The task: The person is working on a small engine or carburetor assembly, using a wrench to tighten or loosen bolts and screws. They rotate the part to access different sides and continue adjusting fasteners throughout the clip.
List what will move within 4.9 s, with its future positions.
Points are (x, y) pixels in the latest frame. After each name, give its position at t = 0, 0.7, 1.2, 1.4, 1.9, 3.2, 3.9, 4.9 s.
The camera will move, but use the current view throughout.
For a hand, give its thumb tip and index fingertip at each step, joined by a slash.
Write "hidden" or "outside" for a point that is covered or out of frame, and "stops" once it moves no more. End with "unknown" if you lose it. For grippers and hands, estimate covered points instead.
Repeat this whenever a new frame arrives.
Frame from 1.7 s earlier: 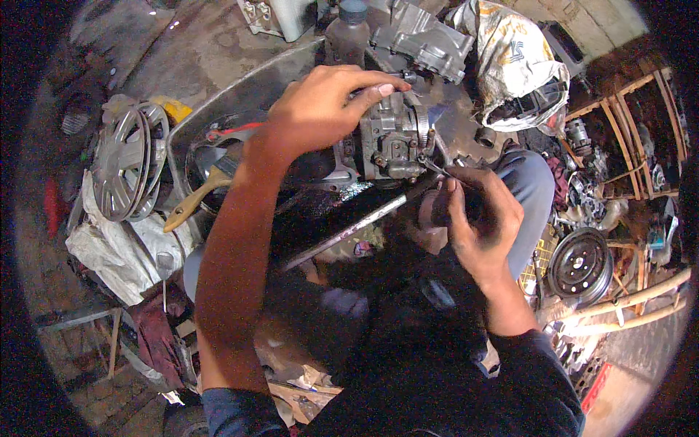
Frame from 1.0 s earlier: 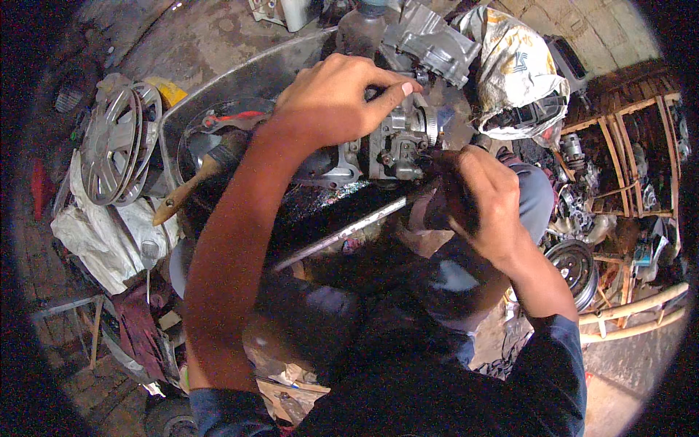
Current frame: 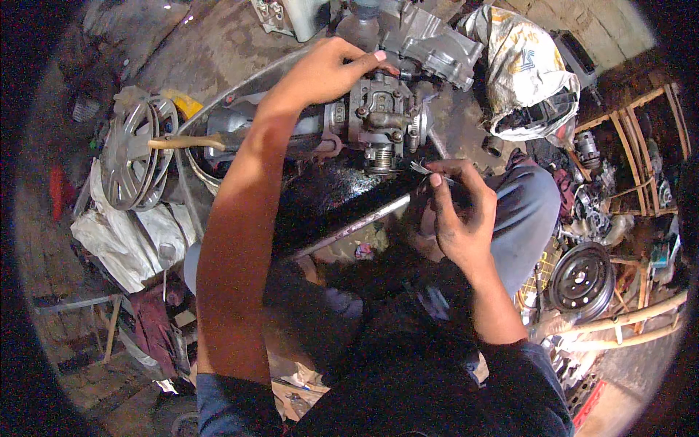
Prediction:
metal intake manifold with throttle body: (352, 118) (348, 108) (348, 108) (349, 107) (356, 112) (366, 115) stops
small steel wrench: (429, 173) (448, 117) (419, 128) (418, 134) (407, 150) (414, 156) (405, 151) (424, 144)
left hand: (388, 61)/(380, 70) (365, 46)/(351, 64) (373, 47)/(355, 59) (375, 46)/(355, 56) (375, 46)/(358, 57) (378, 47)/(357, 52) (374, 48)/(354, 53) (373, 47)/(350, 54)
right hand: (436, 174)/(436, 170) (442, 120)/(445, 118) (427, 131)/(431, 134) (429, 141)/(431, 142) (411, 158)/(418, 154) (429, 169)/(431, 156) (410, 156)/(418, 159) (437, 157)/(441, 153)

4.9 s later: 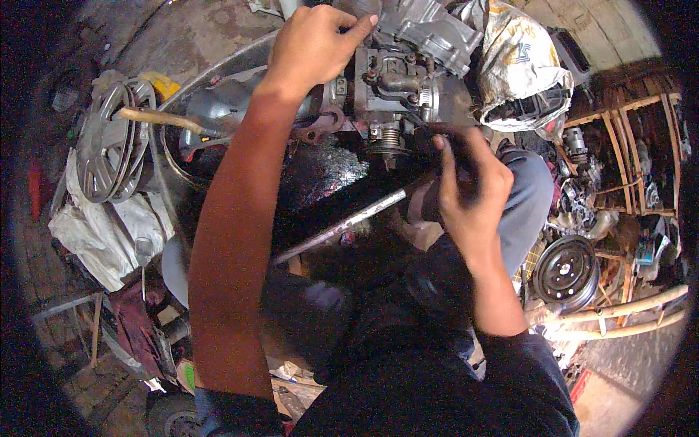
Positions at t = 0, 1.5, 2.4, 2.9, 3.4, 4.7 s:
metal intake manifold with throttle body: (358, 93) (351, 82) (354, 83) (352, 83) (331, 83) (341, 85)
left hand: (375, 24)/(346, 31) (371, 18)/(336, 33) (371, 21)/(340, 33) (370, 20)/(340, 32) (358, 22)/(332, 26) (365, 23)/(337, 28)
right hand: (442, 145)/(446, 141) (431, 132)/(439, 132) (436, 143)/(439, 134) (465, 172)/(455, 144) (442, 149)/(436, 126) (432, 142)/(434, 138)

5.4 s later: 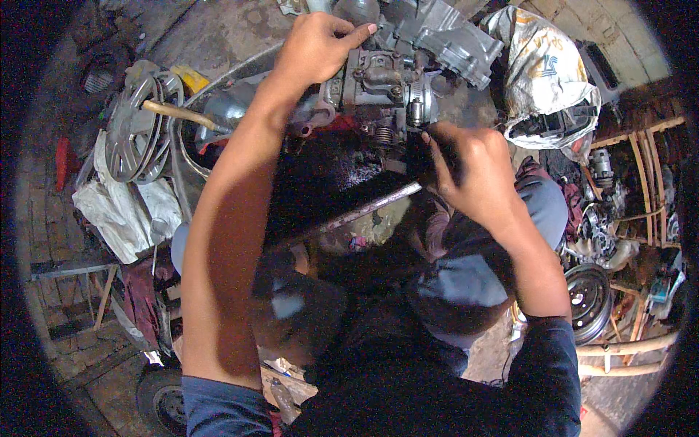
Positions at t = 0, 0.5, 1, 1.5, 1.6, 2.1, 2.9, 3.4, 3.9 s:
small steel wrench: (419, 131) (418, 145) (424, 139) (426, 149) (426, 145) (426, 148) (426, 139) (421, 151) (435, 146)
left hand: (375, 31)/(353, 37) (376, 30)/(354, 38) (377, 31)/(354, 40) (378, 30)/(354, 40) (379, 28)/(356, 38) (379, 30)/(355, 41) (377, 31)/(354, 39) (371, 30)/(350, 36) (363, 31)/(337, 44)
right hand: (431, 148)/(439, 145) (432, 161)/(435, 157) (437, 152)/(441, 147) (431, 170)/(434, 154) (429, 165)/(436, 152) (434, 171)/(438, 155) (425, 164)/(434, 155) (426, 173)/(428, 161) (452, 162)/(457, 158)

